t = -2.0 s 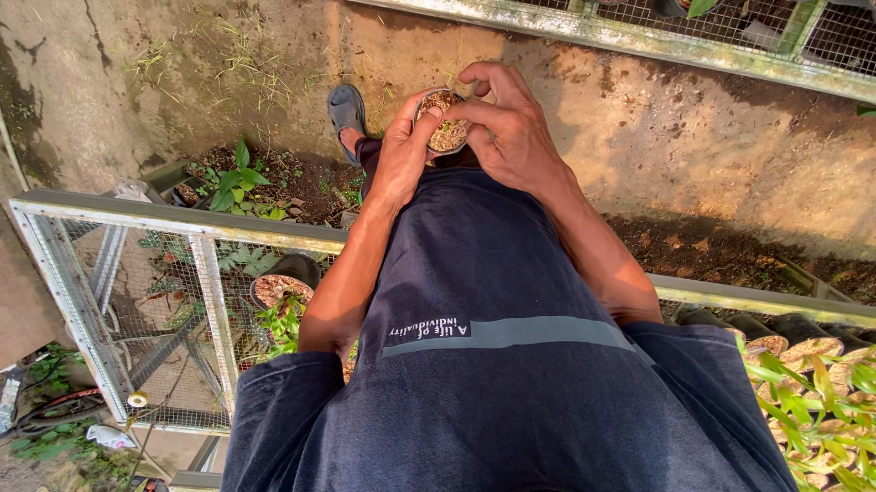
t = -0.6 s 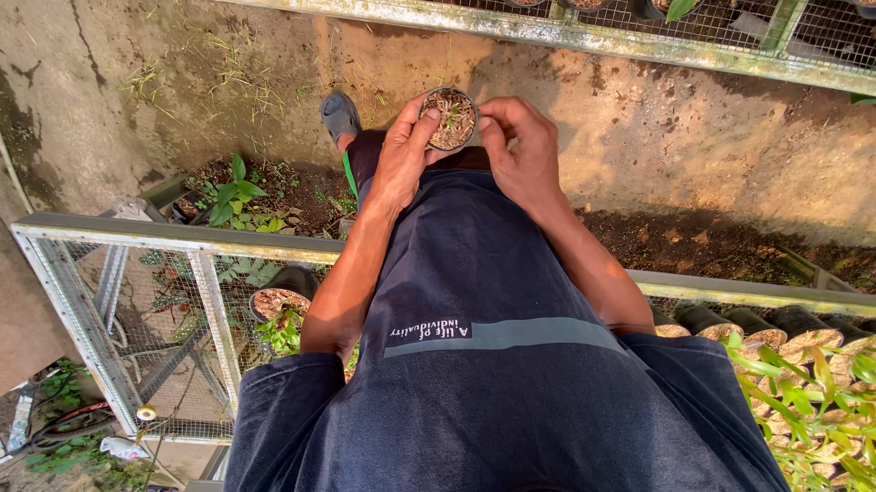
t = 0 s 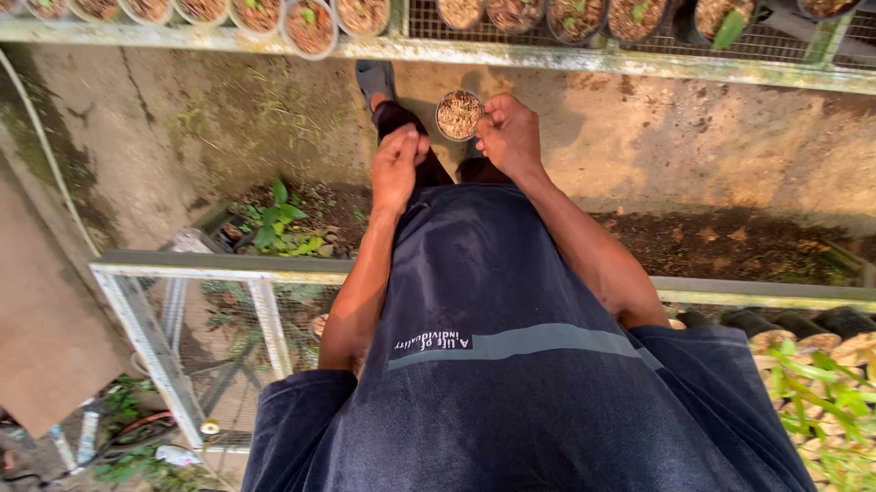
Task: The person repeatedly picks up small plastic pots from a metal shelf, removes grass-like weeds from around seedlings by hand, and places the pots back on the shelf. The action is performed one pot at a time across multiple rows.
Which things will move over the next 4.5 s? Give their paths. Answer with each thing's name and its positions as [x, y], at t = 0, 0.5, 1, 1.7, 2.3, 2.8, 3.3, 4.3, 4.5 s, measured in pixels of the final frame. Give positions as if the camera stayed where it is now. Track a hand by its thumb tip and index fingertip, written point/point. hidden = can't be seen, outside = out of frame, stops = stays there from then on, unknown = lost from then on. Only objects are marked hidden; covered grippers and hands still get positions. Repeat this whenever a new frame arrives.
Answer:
small dark plastic pot with wood chips: [460, 115] outside outside stops
left hand: [415, 129]/[421, 127] [316, 155]/[310, 165] [360, 86]/[362, 93] [522, 110]/[511, 119] [424, 158]/[426, 162] [391, 86]/[392, 88] outside outside outside
right hand: [481, 116]/[481, 107] [467, 16]/[475, 15] [467, 27]/[462, 25] [363, 189]/[346, 126] [556, 197]/[556, 185] [537, 107]/[537, 110] [488, 101]/[490, 102] [493, 98]/[498, 102] [514, 82]/[510, 82]

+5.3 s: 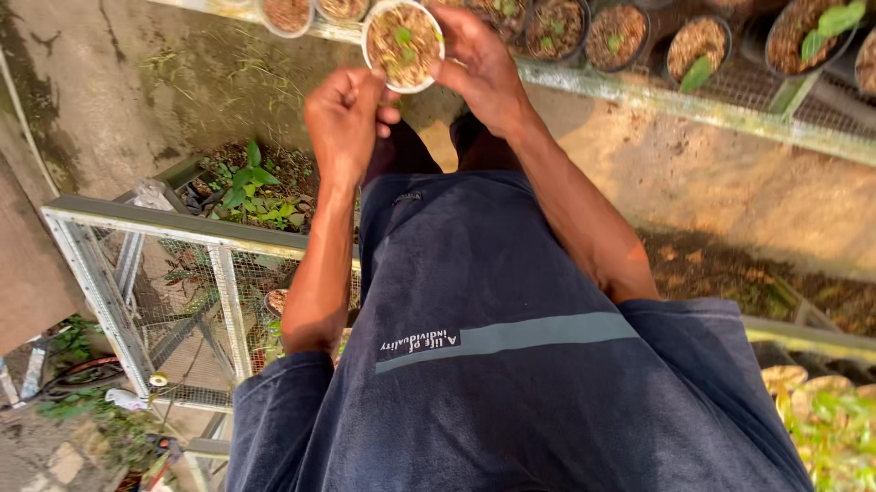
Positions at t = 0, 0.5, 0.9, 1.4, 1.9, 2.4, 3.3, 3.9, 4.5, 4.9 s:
white plastic pot with seedling: [404, 44] [248, 315] [107, 300] [50, 308] [22, 276] [67, 253] [144, 237] [145, 236] [149, 230] [155, 216]
left hand: [370, 70]/[380, 78] [361, 173]/[377, 154] [299, 170]/[324, 165] [284, 184]/[304, 177] [266, 141]/[288, 141] [295, 138]/[299, 114] [328, 148]/[332, 124] [326, 149]/[332, 128] [322, 139]/[330, 117] [316, 129]/[321, 107]
right hand: [432, 66]/[432, 10] [400, 188]/[384, 166] [316, 194]/[303, 181] [290, 189]/[283, 195] [302, 203]/[302, 194] [312, 165]/[305, 158] [338, 172]/[328, 164] [332, 168]/[328, 163] [351, 156]/[346, 150] [322, 183]/[329, 178]

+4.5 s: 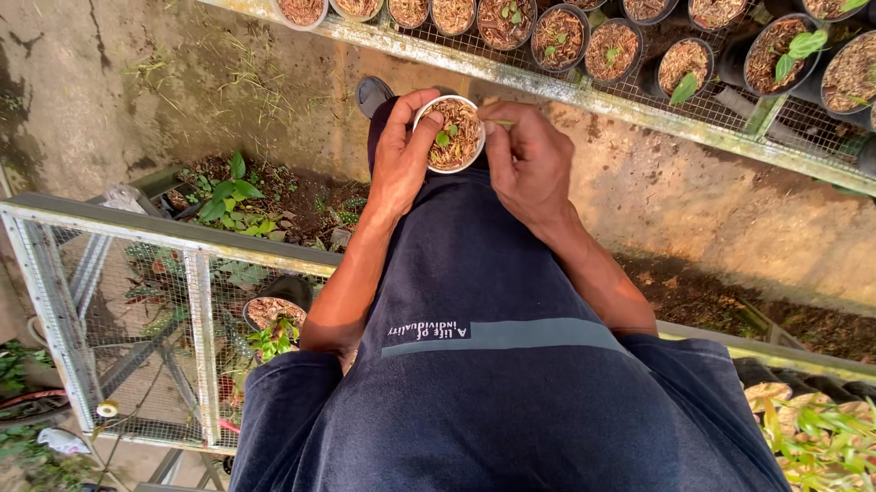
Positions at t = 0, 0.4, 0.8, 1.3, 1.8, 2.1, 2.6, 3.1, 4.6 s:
white plastic pot with seedling: [449, 134] [445, 119] [440, 122] [362, 102] [332, 100] [326, 96] [277, 96] stops
left hand: [434, 114]/[438, 95] [429, 105]/[429, 86] [424, 105]/[421, 85] [342, 107]/[345, 95] [316, 113]/[298, 93] [314, 115]/[284, 87] [264, 112]/[246, 80] [270, 121]/[228, 81] [288, 131]/[227, 76]
right hand: [492, 123]/[491, 116] [458, 149]/[471, 143] [464, 120]/[467, 117] [418, 147]/[410, 131] [335, 136]/[332, 124] [316, 118]/[314, 115] [295, 150]/[295, 145] [270, 105]/[268, 108] [264, 119]/[252, 111]

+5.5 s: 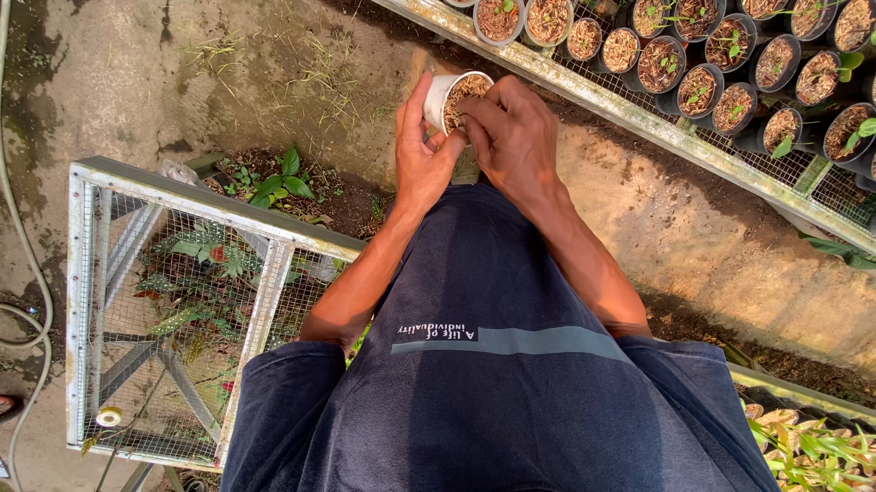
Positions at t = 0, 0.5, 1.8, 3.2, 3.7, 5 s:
white plastic pot with seedling: [461, 104] [467, 97] outside outside outside hidden
translucent plastic pot with seedling: hidden hidden outside outside outside [579, 244]
left hand: [458, 136]/[429, 75] [455, 126]/[433, 75] [504, 19]/[502, 30] outside outside [540, 226]/[534, 206]
right hand: [466, 115]/[465, 102] [454, 147]/[457, 146] outside outside outside [587, 249]/[591, 230]

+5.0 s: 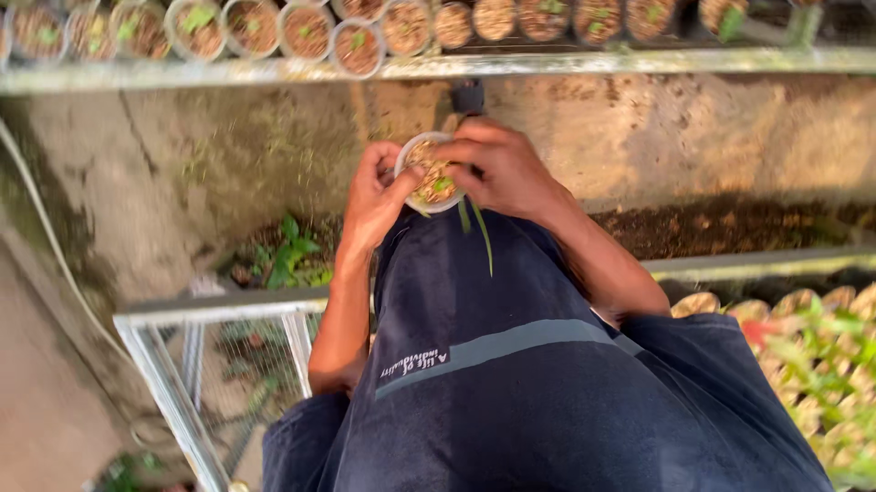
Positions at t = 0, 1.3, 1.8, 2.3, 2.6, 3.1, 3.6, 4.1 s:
translucent plastic pot with seedling: [433, 172] [524, 182] [537, 188] [537, 188] [541, 188] [542, 167] [462, 133] [439, 135]
left hand: [420, 170]/[408, 155] [502, 173]/[502, 149] [524, 180]/[520, 156] [526, 179]/[516, 159] [532, 177]/[523, 154] [521, 157]/[519, 125] [442, 142]/[431, 117] [436, 155]/[402, 121]
right hand: [450, 172]/[437, 154] [547, 169]/[548, 156] [552, 181]/[550, 159] [552, 167]/[553, 161] [553, 172]/[549, 168] [597, 130]/[591, 132] [499, 196]/[496, 184] [464, 168]/[462, 151]

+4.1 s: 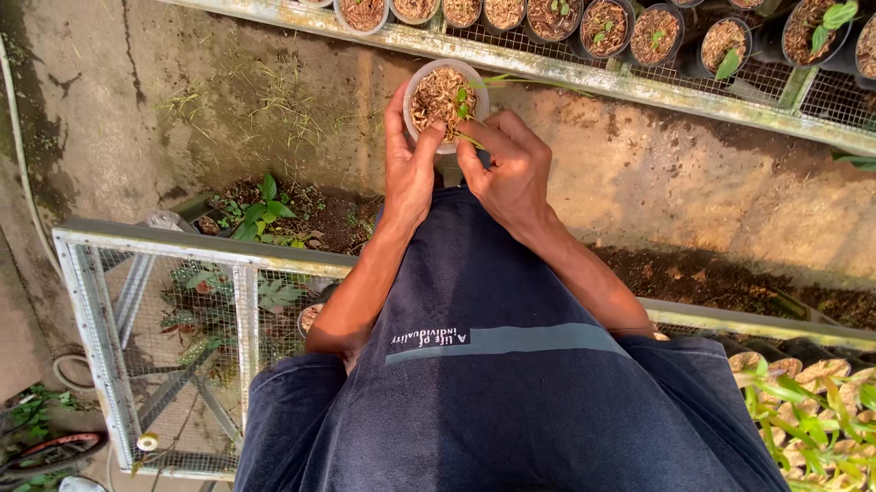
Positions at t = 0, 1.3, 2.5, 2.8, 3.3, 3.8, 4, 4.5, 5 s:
translucent plastic pot with seedling: [445, 105] [412, 96] [401, 99] [407, 98] [370, 103] [388, 116] [394, 111] [399, 112] [388, 111]
left hand: [438, 127]/[412, 85] [407, 123]/[371, 75] [394, 124]/[361, 76] [401, 127]/[366, 79] [358, 128]/[336, 73] [375, 135]/[357, 88] [382, 131]/[364, 87] [400, 129]/[368, 90] [389, 122]/[364, 91]
right hand: [462, 141]/[464, 123] [422, 129]/[422, 124] [411, 126]/[408, 123] [426, 122]/[425, 122] [420, 107]/[417, 98] [429, 114]/[428, 112] [409, 134]/[411, 116] [408, 128]/[406, 119] [415, 136]/[414, 133]

